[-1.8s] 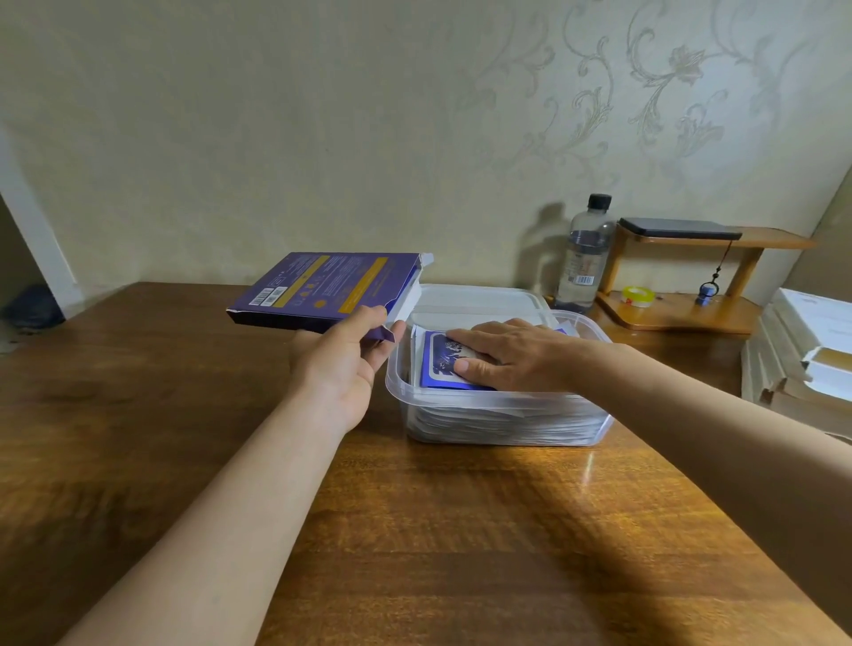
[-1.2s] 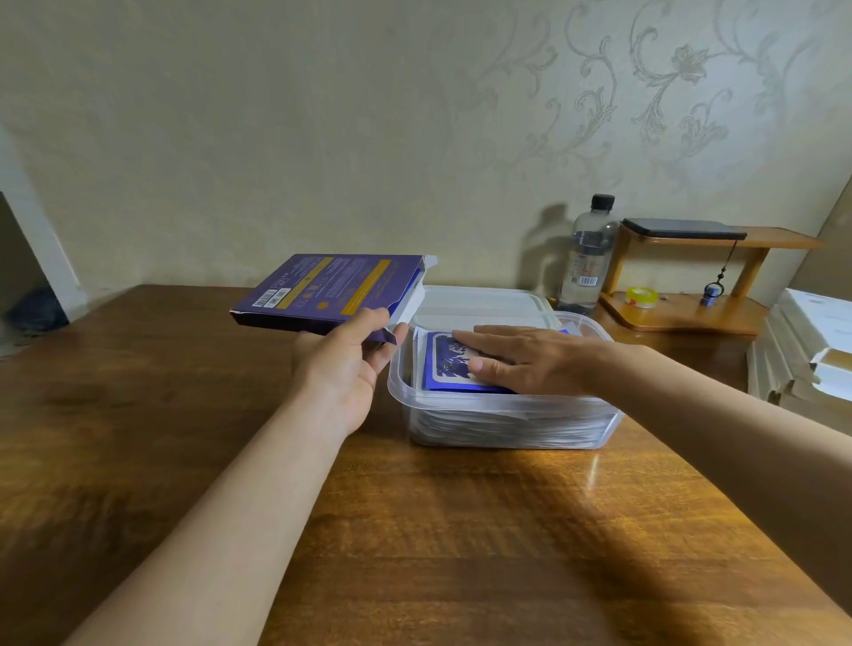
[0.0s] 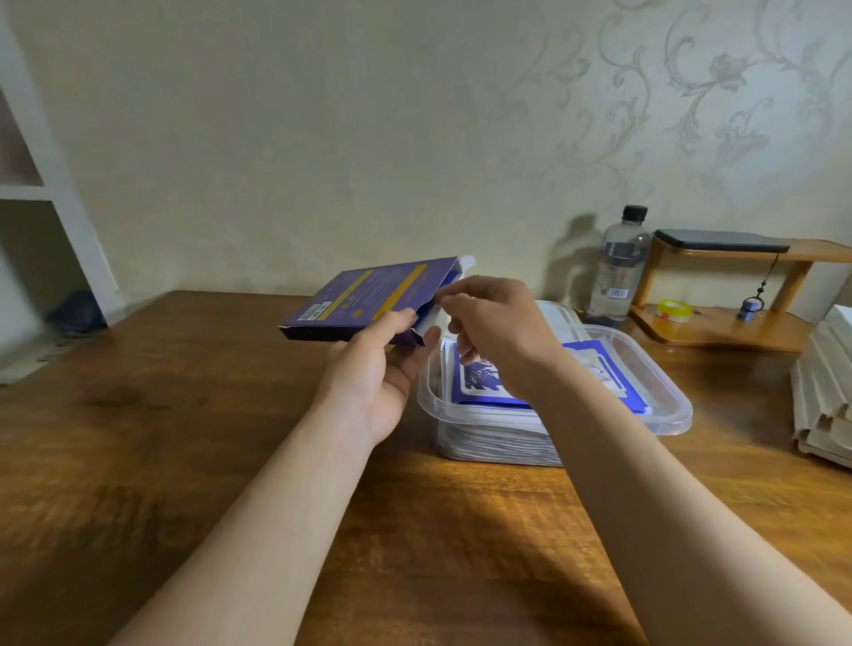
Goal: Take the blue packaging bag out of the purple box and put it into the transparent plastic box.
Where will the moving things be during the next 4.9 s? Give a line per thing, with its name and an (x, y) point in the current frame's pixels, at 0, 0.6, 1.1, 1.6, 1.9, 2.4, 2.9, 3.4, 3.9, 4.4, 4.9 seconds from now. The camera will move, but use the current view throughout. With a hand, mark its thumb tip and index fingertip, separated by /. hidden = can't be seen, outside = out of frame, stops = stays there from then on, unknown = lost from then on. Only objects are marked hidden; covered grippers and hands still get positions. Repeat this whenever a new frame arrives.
purple cardboard box: (375, 297) (377, 302) (372, 304) (354, 303) (362, 305) (354, 304) (357, 303) stops
blue packaging bag: hidden hidden (441, 302) (450, 302) (504, 273) (555, 283) (540, 350) (544, 367) (534, 370) (533, 375) (542, 377)
left hand: (416, 314)/(411, 305) (417, 318)/(413, 309) (418, 322)/(409, 315) (411, 320)/(390, 310) (419, 325)/(404, 319) (414, 322)/(388, 315) stops
right hand: (451, 301)/(434, 304) (446, 319)/(413, 313) (440, 323)/(445, 321) (508, 299)/(493, 294) (560, 247)/(555, 236) (601, 274)/(591, 262) (590, 346)/(593, 333) (611, 333)/(609, 333) (477, 361)/(472, 342) (475, 373)/(464, 345) (496, 360)/(480, 333)

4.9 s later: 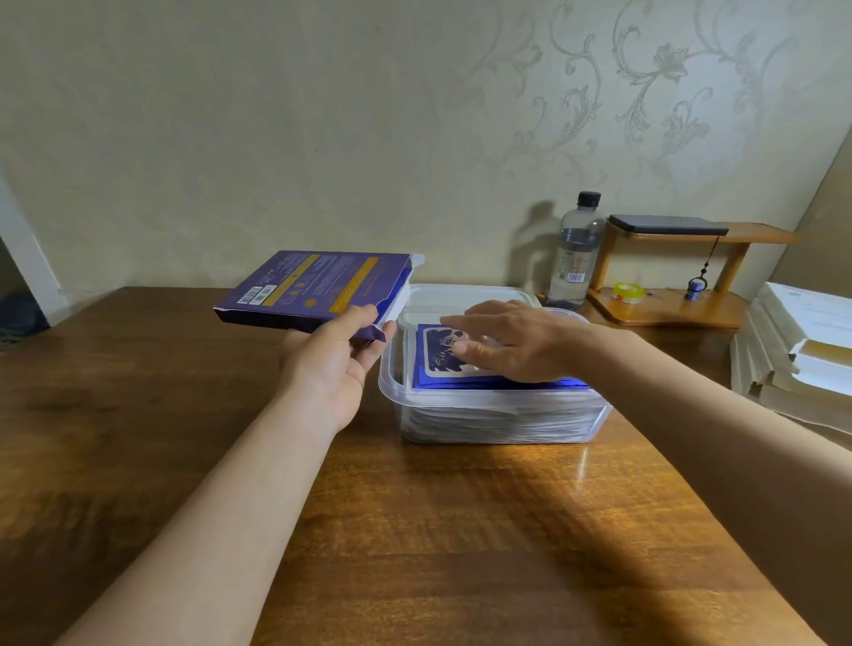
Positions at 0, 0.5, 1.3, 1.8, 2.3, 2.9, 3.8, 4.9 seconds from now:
blue packaging bag: hidden hidden hidden (386, 308) (400, 302) (425, 279) (491, 321) (493, 352)
right hand: (455, 343)/(441, 319) (453, 360)/(436, 331) (399, 297)/(376, 284) (402, 303)/(382, 303) (442, 308)/(435, 308) (474, 270)/(464, 270) (526, 298)/(524, 299) (446, 346)/(434, 323)

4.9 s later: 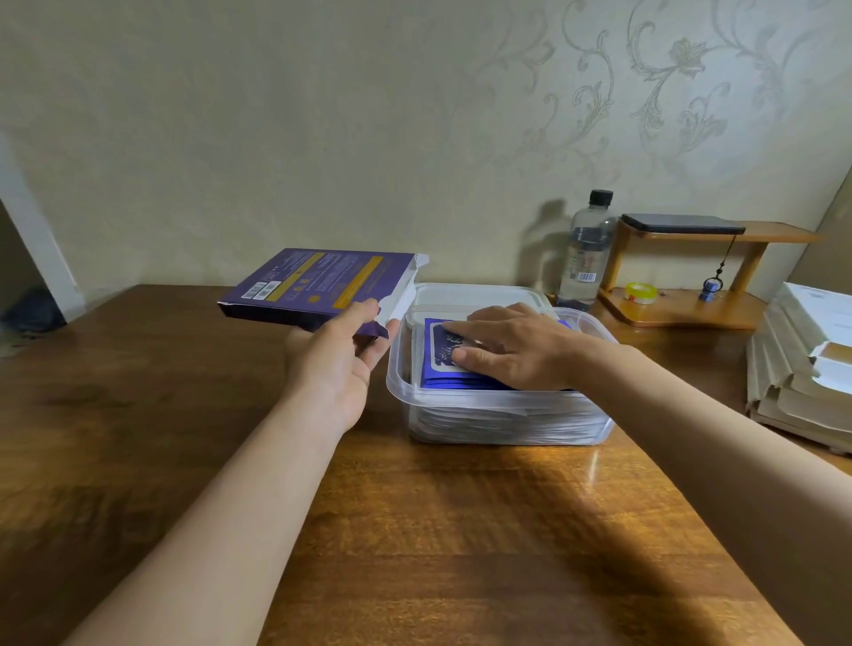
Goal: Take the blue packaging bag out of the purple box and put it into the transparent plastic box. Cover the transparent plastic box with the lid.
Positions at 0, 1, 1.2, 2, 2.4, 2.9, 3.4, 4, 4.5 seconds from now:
purple cardboard box: (322, 285) (324, 284) (324, 285) (329, 286) (333, 287) (350, 284) (379, 282) (438, 269) (660, 246)
left hand: (381, 304)/(349, 296) (379, 300)/(352, 294) (379, 301)/(350, 295) (375, 296)/(357, 296) (379, 297)/(358, 296) (389, 297)/(372, 295) (386, 290)/(383, 300) (429, 275)/(431, 300) (690, 215)/(685, 243)
right hand: (454, 346)/(443, 322) (480, 342)/(466, 315) (483, 352)/(465, 322) (476, 334)/(470, 310) (438, 352)/(429, 323) (435, 355)/(428, 326) (478, 252)/(467, 265) (533, 249)/(523, 271) outside/(839, 268)

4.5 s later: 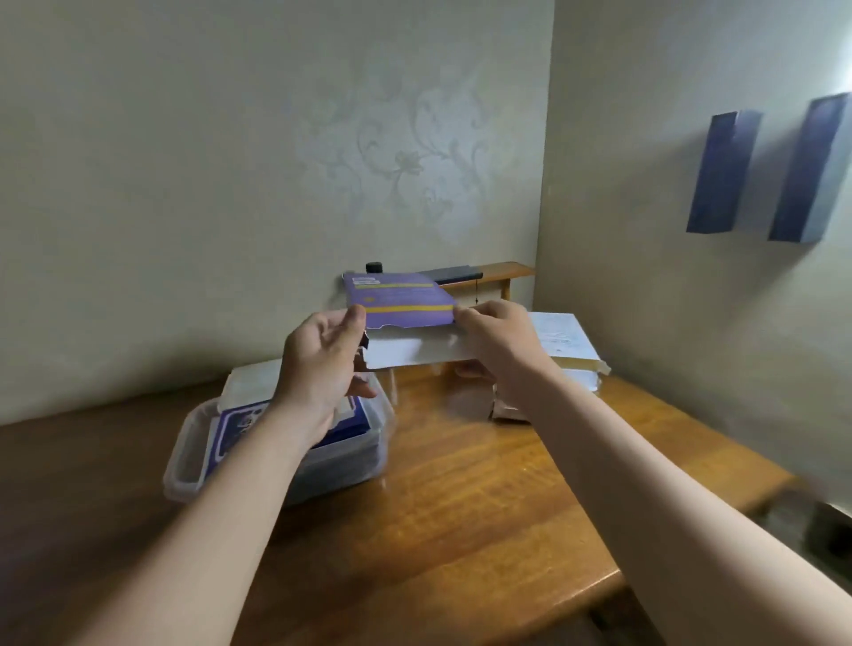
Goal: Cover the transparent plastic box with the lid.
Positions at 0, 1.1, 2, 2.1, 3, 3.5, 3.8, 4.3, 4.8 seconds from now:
purple cardboard box: (402, 306) (524, 334) (526, 333) (526, 333) (564, 331) stops
white plastic lid: (256, 382) (256, 382) (256, 382) (256, 382) (256, 382) (256, 382) (256, 382) (288, 374) (284, 346)
left hand: (356, 305)/(362, 322) (516, 347)/(525, 335) (518, 344)/(506, 327) (517, 342)/(495, 322) (268, 341)/(261, 331) (209, 341)/(218, 361) (221, 350)/(244, 378) (220, 357)/(232, 380) (201, 361)/(207, 350)
right hand: (456, 304)/(453, 320) (590, 330)/(592, 344) (595, 323)/(591, 340) (601, 318)/(597, 336) (372, 313)/(376, 327) (341, 315)/(358, 335) (329, 335)/(358, 352) (337, 336)/(357, 352) (351, 339)/(350, 326)

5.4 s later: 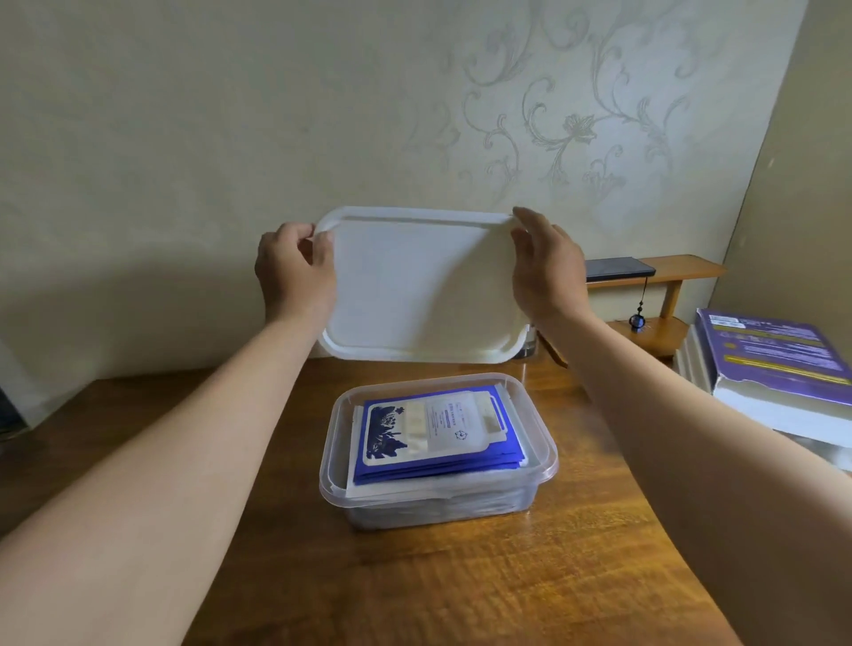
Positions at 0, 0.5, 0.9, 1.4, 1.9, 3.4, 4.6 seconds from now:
white plastic lid: (423, 285) (435, 394) (438, 422) (434, 425) (439, 430) stops
left hand: (320, 232)/(313, 233) (329, 349)/(336, 363) (332, 398)/(334, 395) (334, 392)/(332, 387) (339, 395)/(339, 400) (419, 391)/(408, 365) (407, 386)/(402, 379)
right hand: (522, 227)/(518, 207) (516, 338)/(519, 354) (507, 362)/(512, 374) (499, 364)/(504, 378) (504, 381)/(506, 384) (468, 374)/(468, 361) (472, 375)/(475, 361)

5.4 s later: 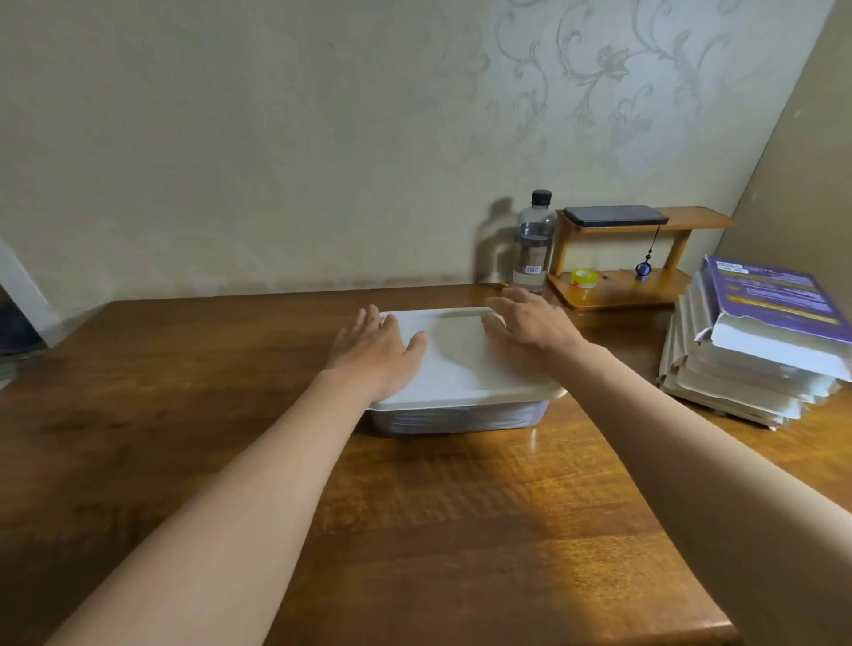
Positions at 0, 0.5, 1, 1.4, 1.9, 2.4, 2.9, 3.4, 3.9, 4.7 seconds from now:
left hand: (421, 330)/(388, 316) (425, 330)/(403, 325) (456, 363)/(441, 324) (462, 364)/(441, 326) (448, 353)/(445, 322) (438, 347)/(428, 350) (427, 343)/(410, 314) (431, 333)/(392, 308) (434, 323)/(433, 304) (434, 328)/(407, 305)
right hand: (487, 311)/(487, 305) (474, 331)/(480, 315) (462, 350)/(466, 314) (455, 346)/(463, 315) (454, 347)/(452, 321) (444, 350)/(451, 320) (463, 333)/(478, 304) (468, 326)/(494, 302) (445, 323)/(442, 301) (481, 319)/(492, 297)

